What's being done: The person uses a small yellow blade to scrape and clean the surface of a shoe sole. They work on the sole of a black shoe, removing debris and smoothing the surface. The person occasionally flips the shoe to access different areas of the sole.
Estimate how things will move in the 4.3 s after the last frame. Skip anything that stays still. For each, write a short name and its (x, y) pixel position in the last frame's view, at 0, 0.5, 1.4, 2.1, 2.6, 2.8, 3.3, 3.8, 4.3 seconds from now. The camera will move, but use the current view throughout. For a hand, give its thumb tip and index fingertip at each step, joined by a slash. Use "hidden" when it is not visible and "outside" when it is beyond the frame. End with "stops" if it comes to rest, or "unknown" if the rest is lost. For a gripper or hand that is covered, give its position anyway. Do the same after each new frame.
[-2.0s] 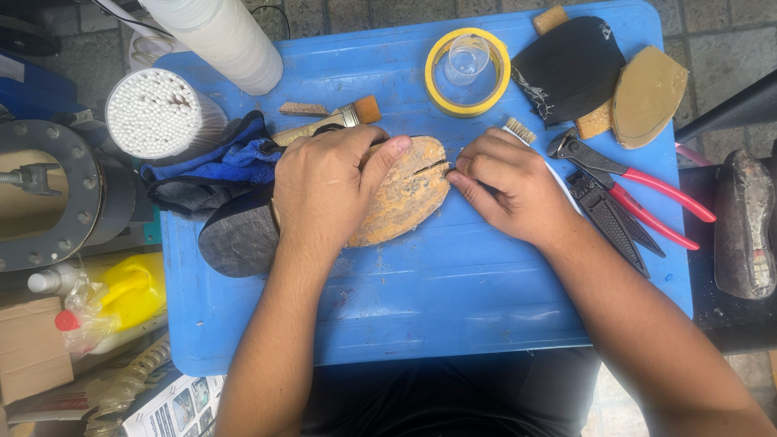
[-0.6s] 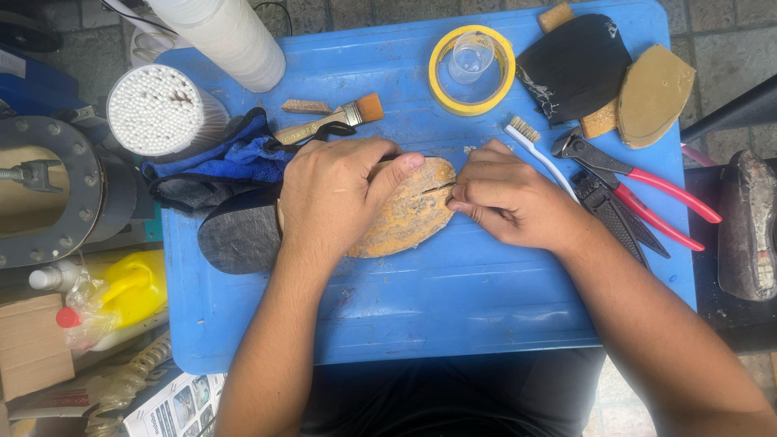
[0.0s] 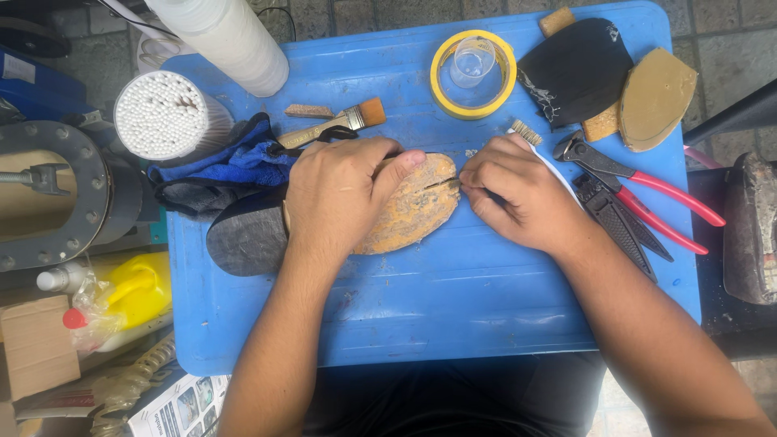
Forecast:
small yellow blade: (466, 186) (464, 190) (456, 190) (462, 205) (462, 190) (460, 196) (458, 198) (501, 162) (490, 181)
left hand: (425, 159)/(397, 158) (430, 165)/(398, 160) (431, 167)/(396, 163) (430, 165)/(395, 164) (432, 166)/(397, 162) (431, 166)/(396, 162) (432, 167)/(395, 163) (446, 204)/(447, 184) (453, 199)/(446, 194)
right hand: (469, 193)/(472, 188) (461, 198)/(466, 193) (447, 203)/(472, 204) (454, 219)/(479, 214) (465, 202)/(464, 193) (455, 204)/(465, 197) (446, 212)/(471, 211) (481, 175)/(486, 143) (464, 191)/(451, 160)

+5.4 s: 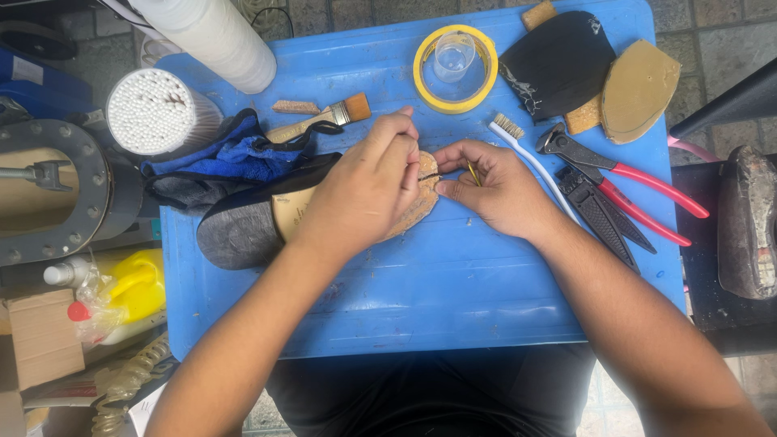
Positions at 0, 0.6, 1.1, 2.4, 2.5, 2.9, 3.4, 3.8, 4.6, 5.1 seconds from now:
small yellow blade: (474, 175) (474, 171) (476, 172) (478, 159) (477, 161) (486, 152) (483, 178) (472, 180) (472, 179) (475, 187)
left hand: (419, 165)/(414, 150) (438, 187)/(432, 170) (435, 200)/(425, 182) (431, 162)/(400, 149) (430, 162)/(398, 155) (422, 162)/(390, 159) (423, 171)/(391, 154) (423, 166)/(391, 155) (417, 162)/(392, 150) (417, 163)/(392, 151)
right hand: (441, 189)/(433, 166) (443, 186)/(435, 163) (442, 189)/(438, 165) (458, 167)/(456, 171) (458, 166)/(456, 170) (468, 160)/(471, 155) (466, 185)/(461, 167) (463, 187)/(454, 173) (462, 188)/(450, 175) (456, 195)/(452, 179)

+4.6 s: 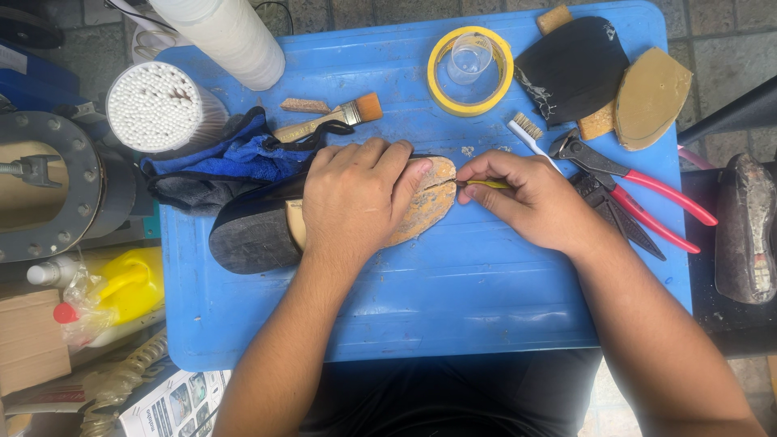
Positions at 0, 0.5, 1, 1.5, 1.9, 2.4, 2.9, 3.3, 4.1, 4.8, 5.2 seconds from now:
black shoe with tan sole: (333, 210) (332, 211) (333, 209) (328, 218) (327, 220) (328, 220) (327, 219) (326, 220) (327, 219) (327, 219) (320, 222)
small yellow blade: (481, 183) (485, 191) (506, 177) (481, 192) (467, 182) (463, 184) (463, 186) (466, 189) (461, 187) (455, 197) (484, 179)
left hand: (429, 165)/(402, 152) (429, 166)/(402, 153) (417, 157)/(401, 153) (431, 186)/(402, 165) (432, 187)/(401, 166) (432, 185)/(402, 167) (431, 183)/(403, 167) (430, 181)/(402, 168) (430, 181)/(402, 167) (428, 178)/(401, 164) (403, 169)/(397, 157)
right hand: (471, 192)/(459, 179) (465, 199)/(461, 182) (479, 179)/(476, 166) (467, 202)/(474, 190) (466, 184)/(461, 173) (464, 188)/(458, 179) (466, 190)/(460, 182) (464, 191)/(460, 183) (460, 194)/(466, 187) (450, 206)/(463, 201) (463, 185)/(472, 174)

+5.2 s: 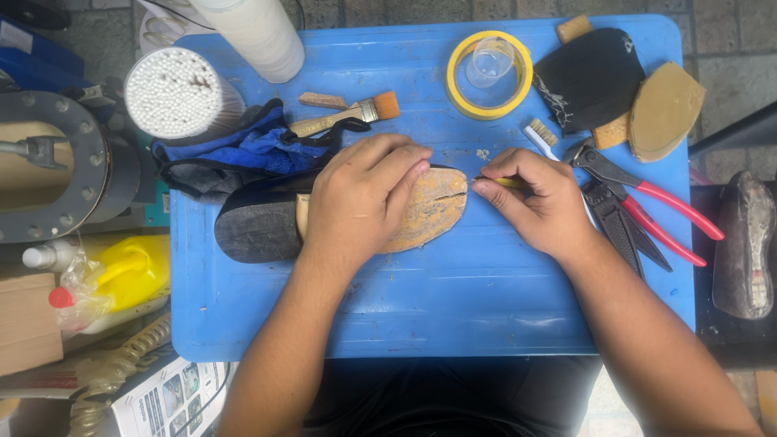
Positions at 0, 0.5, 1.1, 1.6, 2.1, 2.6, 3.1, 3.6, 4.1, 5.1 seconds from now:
black shoe with tan sole: (341, 214) (341, 221) (340, 191) (341, 188) (341, 187) (345, 210) (336, 216) (340, 221) (387, 193) (373, 205)
small yellow blade: (500, 182) (485, 194) (456, 210) (458, 209) (478, 203) (499, 181) (451, 199) hidden hidden (469, 271)
left hand: (428, 166)/(422, 153) (374, 202)/(368, 172) (384, 145)/(372, 139) (386, 139)/(376, 136) (388, 139)/(378, 136) (380, 207)/(380, 160) (340, 199)/(316, 164) (315, 203)/(221, 147) (346, 216)/(289, 165) (380, 173)/(296, 79)
right hand: (479, 187)/(489, 177) (478, 207)/(481, 197) (459, 221)/(455, 208) (458, 215)/(457, 207) (459, 207)/(450, 192) (493, 187)/(487, 175) (444, 205)/(452, 195) (454, 258)/(457, 252) (489, 183)/(497, 176) (466, 280)/(468, 282)

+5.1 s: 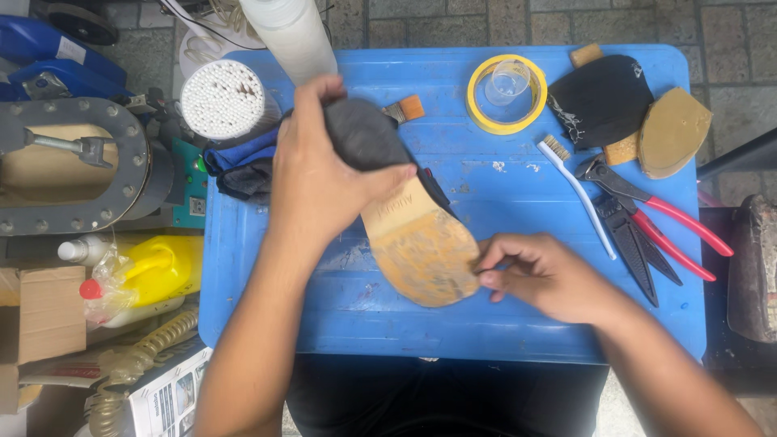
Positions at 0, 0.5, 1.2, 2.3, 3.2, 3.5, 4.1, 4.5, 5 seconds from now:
black shoe with tan sole: (398, 203) (395, 185) stops
small yellow blade: (486, 272) (449, 201) (446, 206) (445, 210) (439, 204) stops
left hand: (406, 174)/(334, 86) (430, 177)/(357, 66) (433, 168)/(354, 73) (434, 170)/(353, 78) stops
right hand: (483, 280)/(485, 282) (457, 210)/(444, 203) (455, 211)/(446, 209) (451, 216)/(442, 212) (445, 214)/(441, 201) (446, 213)/(440, 197) (444, 210)/(440, 195) (448, 205)/(438, 196) (443, 206)/(445, 200)

